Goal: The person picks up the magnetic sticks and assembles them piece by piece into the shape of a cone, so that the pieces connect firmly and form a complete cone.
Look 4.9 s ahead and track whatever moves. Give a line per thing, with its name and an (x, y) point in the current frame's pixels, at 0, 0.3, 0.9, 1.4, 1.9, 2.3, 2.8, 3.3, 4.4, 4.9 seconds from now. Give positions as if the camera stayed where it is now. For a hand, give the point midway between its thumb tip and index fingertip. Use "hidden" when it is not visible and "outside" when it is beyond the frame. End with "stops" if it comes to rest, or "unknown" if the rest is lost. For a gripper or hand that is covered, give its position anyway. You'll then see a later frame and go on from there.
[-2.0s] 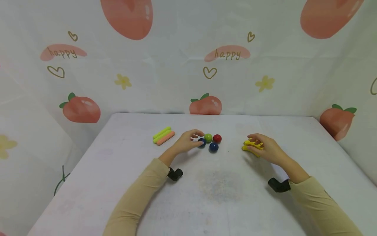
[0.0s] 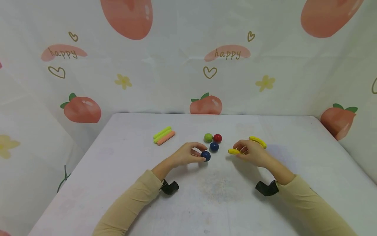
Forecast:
dark blue magnetic ball: (206, 156) (208, 159) (211, 161) (211, 161) (214, 159) (218, 154) (219, 158) (222, 169) stops
curved yellow magnetic stick: (237, 153) (229, 156) (223, 160) (226, 170) (220, 175) (217, 171) (214, 173) (211, 177) stops
curved yellow magnetic stick: (254, 143) (254, 143) (254, 143) (254, 143) (254, 143) (254, 143) (254, 143) (254, 143) (252, 146) (239, 153)
left hand: (204, 155) (208, 158) (210, 161) (211, 161) (213, 158) (214, 167) (211, 176) (206, 179) (201, 177) (202, 179)
right hand: (234, 154) (227, 158) (221, 162) (218, 166) (218, 167) (217, 164) (219, 167) (228, 167) (253, 149) (238, 155)

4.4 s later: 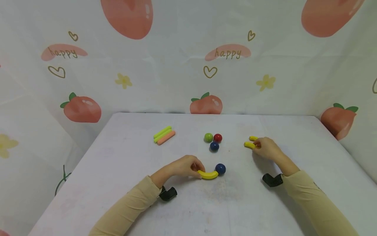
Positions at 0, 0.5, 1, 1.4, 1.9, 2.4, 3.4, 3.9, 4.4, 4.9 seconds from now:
dark blue magnetic ball: (220, 169) (222, 171) (223, 172) (223, 172) (230, 176) (231, 175) (235, 174) stops
dark blue magnetic ball: (214, 146) (214, 146) (214, 146) (214, 146) (214, 146) (214, 146) (214, 146) (210, 151) (207, 158) (210, 162)
curved yellow magnetic stick: (208, 176) (209, 178) (210, 179) (211, 179) (216, 182) (220, 184) (226, 187) (227, 187) stops
curved yellow magnetic stick: (252, 146) (240, 152) (231, 157) (230, 158) (227, 161) (226, 161) stops
left hand: (201, 177) (202, 178) (203, 179) (204, 180) (208, 181) (211, 183) (215, 149) (212, 153) (208, 160) (211, 163)
right hand: (253, 149) (238, 155) (230, 160) (228, 160) (226, 164) stops

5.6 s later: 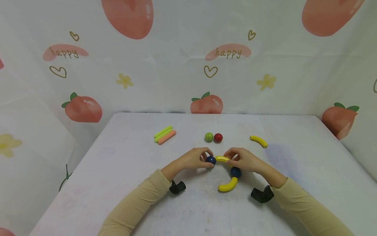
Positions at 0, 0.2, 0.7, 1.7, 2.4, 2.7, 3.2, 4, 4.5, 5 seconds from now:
dark blue magnetic ball: (236, 172) (236, 172) (235, 175) (219, 183) (219, 177) (219, 179) (210, 180) (204, 175) stops
dark blue magnetic ball: (211, 161) (211, 161) (212, 160) (219, 156) (225, 155) (225, 156) (228, 163) (229, 170) stops
curved yellow magnetic stick: (229, 186) (229, 186) (226, 188) (204, 179) (207, 172) (208, 174) (203, 170) (202, 162) stops
curved yellow magnetic stick: (224, 159) (225, 159) (226, 161) (227, 170) (229, 169) (229, 171) (224, 177) (219, 180) stops
curved yellow magnetic stick: (259, 140) (259, 140) (259, 140) (259, 140) (259, 140) (259, 140) (259, 140) (257, 142) (250, 147) (241, 153)
left hand: (211, 162) (211, 162) (212, 161) (215, 158) (211, 175) (213, 181) (207, 181) (202, 176) stops
right hand: (224, 161) (224, 161) (224, 162) (222, 165) (227, 164) (227, 165) (243, 149) (258, 143) (248, 149) (237, 155)

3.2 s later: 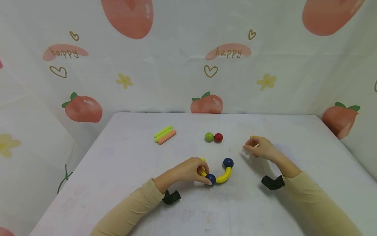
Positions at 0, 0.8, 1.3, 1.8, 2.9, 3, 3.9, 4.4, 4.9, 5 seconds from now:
dark blue magnetic ball: (210, 180) (204, 175) (204, 175) (204, 175) (208, 177) (209, 177) (221, 183) (225, 185) stops
curved yellow magnetic stick: (203, 170) (203, 162) (202, 162) (202, 162) (204, 165) (204, 165) (210, 176) stops
curved yellow magnetic stick: (224, 177) (219, 180) (219, 180) (219, 180) (223, 180) (224, 180) (236, 177) stops
curved yellow magnetic stick: (253, 137) (257, 142) (250, 147) (241, 153) (228, 155) (227, 154) (222, 154) stops
left hand: (207, 181) (202, 176) (202, 176) (202, 175) (206, 178) (207, 178) (213, 185) (205, 147) (207, 136) (207, 136)
right hand: (243, 149) (259, 143) (249, 149) (237, 155) (225, 158) stops

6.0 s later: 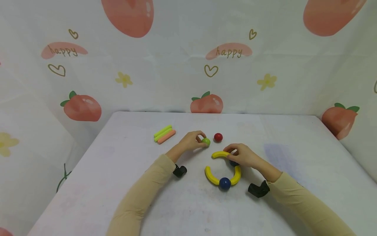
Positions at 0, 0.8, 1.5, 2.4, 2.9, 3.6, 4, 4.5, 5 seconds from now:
dark blue magnetic ball: (224, 184) (225, 181) (225, 181) (215, 175) (214, 174) stops
green magnetic ball: (206, 142) (207, 156) (209, 160) (208, 152) stops
curved yellow magnetic stick: (210, 177) (210, 175) (210, 174) (204, 165) (205, 163) stops
curved yellow magnetic stick: (237, 176) (237, 175) (237, 174) (229, 173) (227, 174) stops
left hand: (205, 143) (206, 156) (208, 160) (207, 151) (205, 156) (203, 154) (189, 143) (168, 134) (167, 136)

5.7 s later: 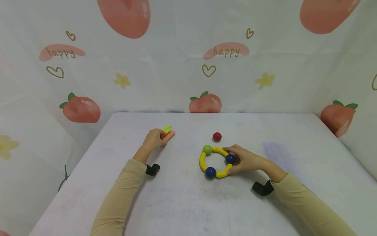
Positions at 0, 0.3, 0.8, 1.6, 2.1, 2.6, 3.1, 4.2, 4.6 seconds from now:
straight orange magnetic stick: (167, 137) (172, 136) (180, 139) (195, 140) (201, 139) (207, 137) (208, 139) (209, 139) (212, 138)
left hand: (164, 141) (168, 138) (177, 141) (192, 144) (200, 141) (206, 139) (207, 141) (206, 141) (198, 140)

